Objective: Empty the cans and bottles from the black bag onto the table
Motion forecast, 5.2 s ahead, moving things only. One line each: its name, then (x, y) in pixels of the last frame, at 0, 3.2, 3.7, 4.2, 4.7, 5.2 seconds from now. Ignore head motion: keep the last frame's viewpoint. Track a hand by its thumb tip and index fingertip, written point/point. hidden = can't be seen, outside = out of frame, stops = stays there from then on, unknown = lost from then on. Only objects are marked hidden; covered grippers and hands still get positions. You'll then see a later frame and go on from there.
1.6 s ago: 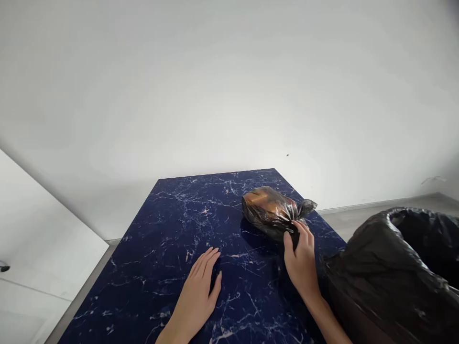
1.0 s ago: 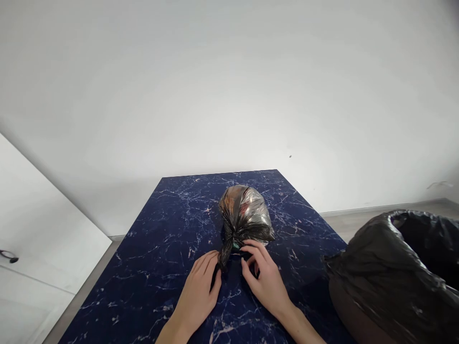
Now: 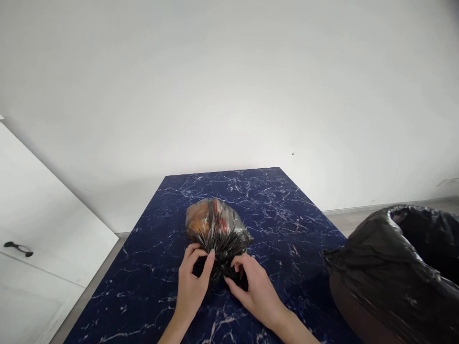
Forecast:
black plastic bag: (217, 234) (199, 294) (210, 293) (213, 294) (223, 299) (220, 301)
orange soda can: hidden hidden hidden hidden outside (74, 330)
left hand: (213, 253)/(210, 264) (163, 340)/(164, 300) (193, 296)/(200, 269) (171, 312)/(162, 279) outside outside/(89, 306)
right hand: (231, 279)/(232, 273) (230, 228)/(226, 227) (253, 246)/(258, 253) (264, 236)/(267, 244) (273, 236)/(277, 243) (271, 238)/(273, 244)

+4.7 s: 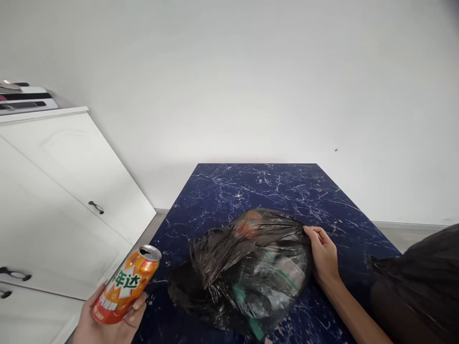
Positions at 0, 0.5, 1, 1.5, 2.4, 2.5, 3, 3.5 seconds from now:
orange soda can: (127, 284) (141, 261) (158, 239) (161, 236) stops
left hand: (112, 282)/(123, 283) (136, 267)/(148, 249) (173, 240)/(154, 232) (164, 251)/(140, 245) (209, 244)/(200, 228) (197, 246)/(193, 236) (205, 265)/(207, 280) (221, 295)/(223, 270)
right hand: (305, 227)/(307, 234) (302, 228)/(303, 235) (298, 228)/(300, 235) stops

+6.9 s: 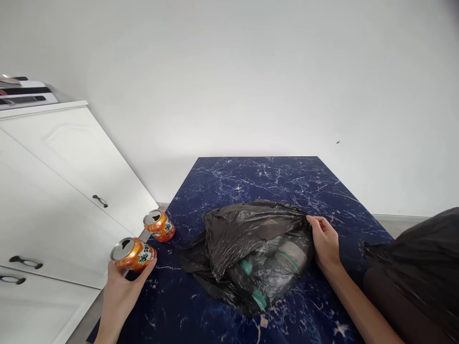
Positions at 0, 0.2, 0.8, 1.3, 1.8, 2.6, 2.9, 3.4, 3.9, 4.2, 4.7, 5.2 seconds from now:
orange soda can: (134, 255) (143, 247) (155, 245) stops
clear bottle with teal cap: hidden hidden hidden hidden hidden hidden hidden hidden (178, 236) (182, 209) (177, 201) (176, 199)
left hand: (156, 255)/(132, 252) (163, 252)/(133, 246) (208, 264)/(223, 255) (228, 245)/(214, 232) (241, 276)/(241, 277) (230, 275)/(242, 245) (244, 260)/(242, 231) (233, 252)/(237, 232) (156, 224)/(154, 220) (180, 188)/(175, 188) (173, 180)/(166, 182) (184, 212)/(181, 214)
right hand: (307, 216)/(309, 223) (307, 216)/(308, 223) (305, 215)/(307, 222) (305, 215)/(306, 222) (304, 215)/(305, 222) (304, 215)/(305, 223) (303, 215)/(304, 223) (305, 215)/(306, 222) (317, 216)/(317, 221) (315, 215)/(314, 221) stops

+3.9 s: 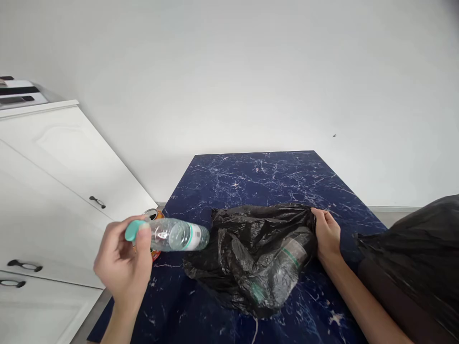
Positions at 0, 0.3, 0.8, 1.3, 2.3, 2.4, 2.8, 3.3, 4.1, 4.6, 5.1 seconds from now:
black plastic bag: (252, 256) (249, 256) (247, 257) (246, 257) (255, 256) (254, 254) (259, 247) (258, 254) (258, 255) (258, 261) (252, 270)
clear bottle with teal cap: (172, 235) (176, 208) (172, 200) stops
clear bottle with teal cap: (281, 269) (281, 269) (281, 269) (281, 269) (282, 269) (277, 261) (217, 268) (195, 254) (160, 232) stops
left hand: (148, 224)/(147, 219) (174, 187)/(168, 187) (167, 179)/(160, 181) (178, 211)/(175, 212) (252, 299)/(260, 271) (244, 296)/(253, 281) (186, 277)/(186, 263) unknown
right hand: (313, 210)/(313, 215) (311, 209)/(310, 215) (308, 208)/(308, 216) (307, 208)/(307, 216) (306, 208)/(306, 216) (306, 208)/(307, 216) (322, 207)/(321, 215) (321, 209)/(321, 216) (318, 208)/(318, 216) (311, 210)/(313, 218) (305, 234)/(316, 225)

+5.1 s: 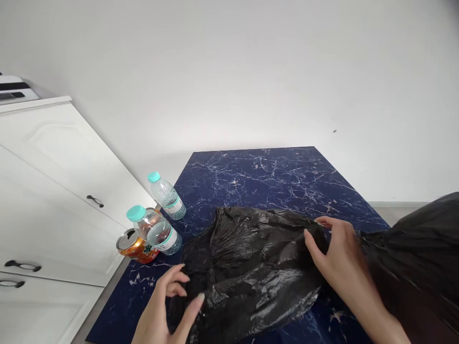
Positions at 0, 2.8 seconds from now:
black plastic bag: (251, 269) (259, 285)
left hand: (193, 296)/(180, 270) (196, 264)/(195, 262)
right hand: (305, 233)/(315, 223) (335, 310)/(321, 293)

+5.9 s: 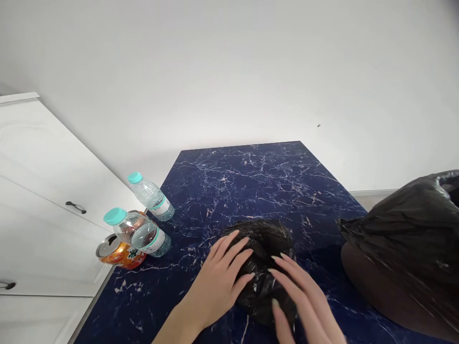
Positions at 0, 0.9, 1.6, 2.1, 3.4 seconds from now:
black plastic bag: (260, 263) (259, 220) (277, 207) (313, 195) (309, 199)
left hand: (248, 273)/(255, 251) (249, 234)/(255, 215) (231, 219)/(235, 216) (230, 219)/(233, 216) (242, 233)/(247, 227)

